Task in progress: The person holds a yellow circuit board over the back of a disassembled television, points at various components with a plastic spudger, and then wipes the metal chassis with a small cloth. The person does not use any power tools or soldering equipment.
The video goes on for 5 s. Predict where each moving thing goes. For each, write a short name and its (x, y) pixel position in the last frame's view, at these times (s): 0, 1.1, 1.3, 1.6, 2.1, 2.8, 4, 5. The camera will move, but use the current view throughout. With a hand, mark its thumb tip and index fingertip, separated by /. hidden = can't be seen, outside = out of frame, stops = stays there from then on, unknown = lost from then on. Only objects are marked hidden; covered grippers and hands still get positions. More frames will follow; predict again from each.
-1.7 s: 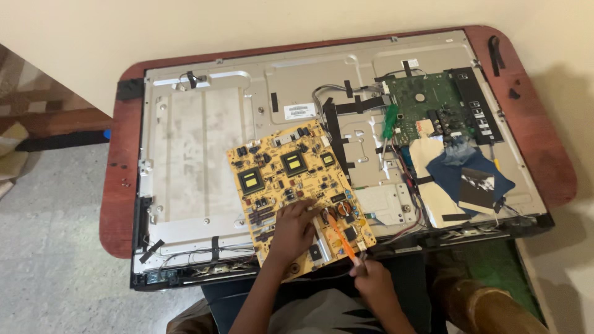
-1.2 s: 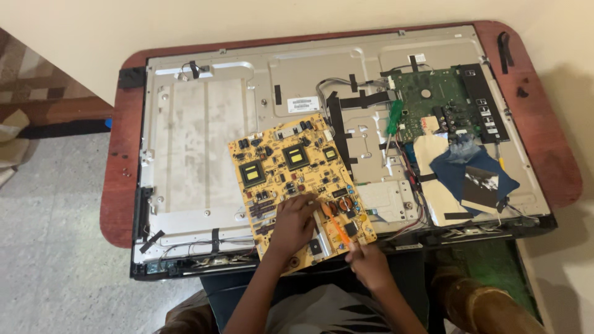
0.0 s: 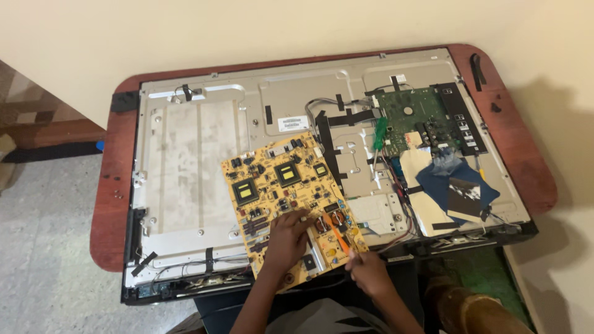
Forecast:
orange plastic toothbrush: (341, 240) (348, 237) (349, 246) (353, 244) (353, 234) (355, 233) (355, 243) (329, 246)
left hand: (304, 232)/(314, 221) (305, 233)/(316, 222) (305, 232)/(315, 221) (304, 233)/(314, 222) (304, 233)/(315, 221) (303, 232)/(312, 221) (303, 233)/(312, 222) (282, 295)/(253, 251)
right hand: (353, 260)/(354, 277) (362, 261)/(360, 273) (362, 259)/(361, 274) (363, 256)/(361, 271) (368, 255)/(366, 271) (368, 259)/(366, 266) (364, 259)/(367, 271) (342, 279)/(342, 277)

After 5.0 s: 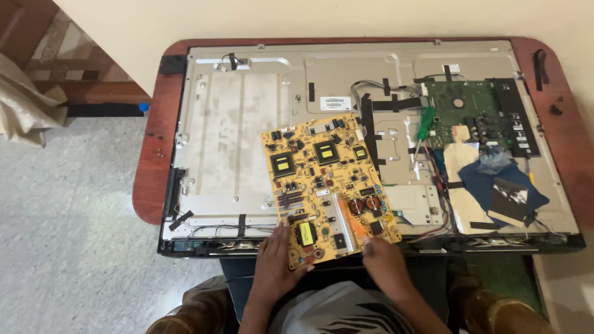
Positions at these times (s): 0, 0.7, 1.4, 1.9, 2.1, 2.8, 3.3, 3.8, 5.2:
orange plastic toothbrush: (358, 227) (347, 277) (353, 277) (340, 264) (341, 271) (341, 269) (345, 275) (339, 271) (344, 269)
left hand: (311, 267)/(287, 222) (304, 270)/(288, 219) (305, 270)/(283, 218) (305, 269)/(284, 218) (305, 269)/(285, 217) (306, 269)/(296, 230) (304, 271)/(291, 225) (305, 268)/(296, 230) (300, 273)/(285, 216)
right hand: (369, 260)/(368, 258) (366, 283)/(373, 294) (363, 280)/(368, 293) (362, 283)/(369, 292) (361, 285)/(368, 295) (361, 282)/(365, 295) (357, 281)/(364, 294) (359, 284)/(364, 295) (361, 273)/(367, 286)

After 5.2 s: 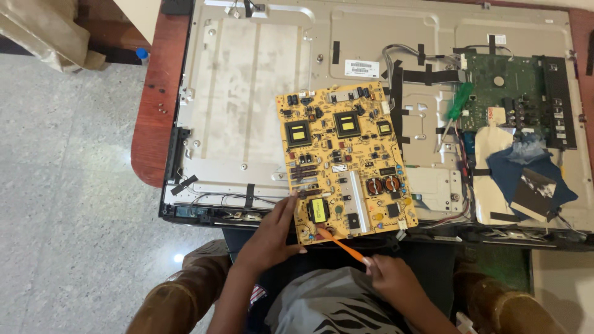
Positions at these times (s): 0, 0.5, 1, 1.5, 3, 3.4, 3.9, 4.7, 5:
orange plastic toothbrush: (347, 249) (351, 239) (348, 224) (343, 203) (327, 191) (330, 188) (333, 192) (345, 170) (321, 169)
left hand: (303, 251)/(294, 191) (300, 251)/(293, 191) (301, 249)/(290, 187) (308, 253)/(279, 182) (290, 188)/(289, 174) (290, 186)/(289, 174) (290, 189)/(287, 173) (283, 176)/(288, 176) (283, 175)/(287, 174)
right hand: (364, 255)/(368, 268) (370, 243)/(377, 259) (363, 223)/(374, 238) (364, 214)/(368, 222) (348, 188)/(359, 202) (354, 188)/(362, 200) (352, 191)/(362, 200) (357, 167)/(373, 182) (343, 169)/(353, 177)

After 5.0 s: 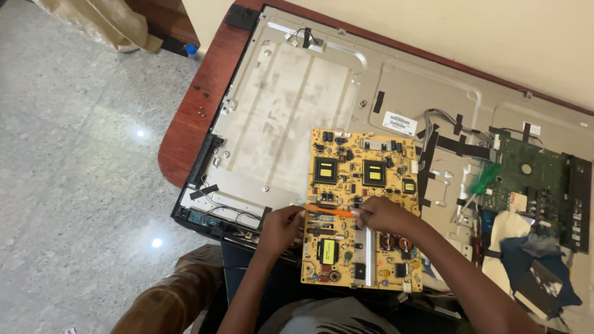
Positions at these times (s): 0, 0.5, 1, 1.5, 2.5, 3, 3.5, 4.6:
yellow circuit board: (363, 208) (361, 211) (358, 209) (359, 206) (360, 209) (362, 211) (365, 212) (364, 221)
orange plastic toothbrush: (338, 212) (336, 214) (348, 209) (342, 198) (329, 207) (330, 179) (330, 198) (328, 201)
left hand: (304, 213)/(306, 212) (303, 213)/(305, 213) (301, 209)/(300, 202) (321, 216)/(310, 168) (308, 197)/(309, 164) (302, 197)/(301, 159) (303, 198)/(301, 157) (314, 200)/(316, 176)
right hand: (360, 218)/(368, 230) (358, 219)/(366, 230) (357, 212)/(365, 227) (366, 212)/(369, 228) (344, 216)/(348, 236) (346, 206)/(349, 211) (340, 209)/(342, 211) (331, 220)/(334, 193)

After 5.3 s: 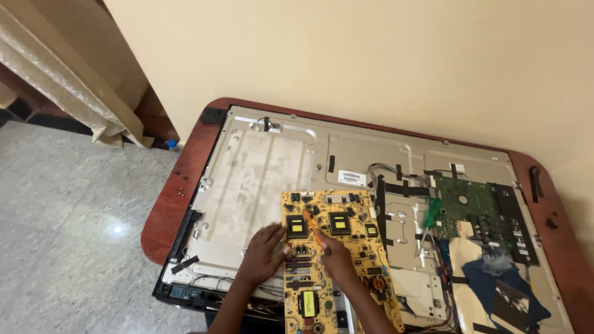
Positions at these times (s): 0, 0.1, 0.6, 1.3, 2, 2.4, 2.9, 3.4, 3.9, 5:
orange plastic toothbrush: (316, 233) (307, 237) (324, 236) (312, 262) (350, 234) (356, 245) (371, 320) (370, 308) (368, 299) (375, 283)
left hand: (291, 247)/(286, 224) (291, 247)/(286, 225) (286, 243)/(272, 215) (287, 246)/(273, 220) (289, 244)/(275, 220) (287, 247)/(276, 222) (345, 291)/(343, 257) (361, 298)/(359, 257) (357, 300)/(358, 260) (356, 293)/(358, 262)
right hand: (320, 258)/(313, 234) (318, 255)/(313, 233) (327, 261)/(317, 237) (329, 277)/(320, 256) (356, 256)/(350, 233) (363, 275)/(359, 247) (378, 332)/(376, 310) outside/(376, 306) outside/(372, 308) (382, 329)/(389, 295)

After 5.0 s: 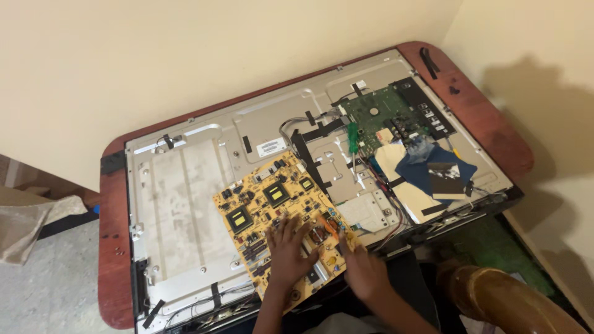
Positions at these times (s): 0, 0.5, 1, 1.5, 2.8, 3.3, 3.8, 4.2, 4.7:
yellow circuit board: (289, 228) (292, 229) (286, 232) (297, 223) (296, 225) (296, 225) (293, 228) (300, 237) (283, 228)
orange plastic toothbrush: (334, 233) (352, 246) (339, 230) (323, 300) (308, 223) (301, 190) (306, 210) (288, 223) (352, 210)
left hand: (320, 252)/(310, 225) (322, 250)/(305, 218) (271, 276)/(265, 264) (301, 311)/(271, 264) (344, 330)/(342, 318) (333, 310)/(331, 303) (263, 282)/(256, 280) (267, 270)/(266, 276) (256, 266)/(244, 248)
right hand: (358, 266)/(350, 235) (370, 272)/(357, 240) (360, 269)/(351, 233) (359, 331)/(332, 301) (326, 245)/(314, 223) (321, 213)/(312, 191) (326, 233)/(309, 210) (311, 233)/(297, 215) (356, 228)/(365, 236)

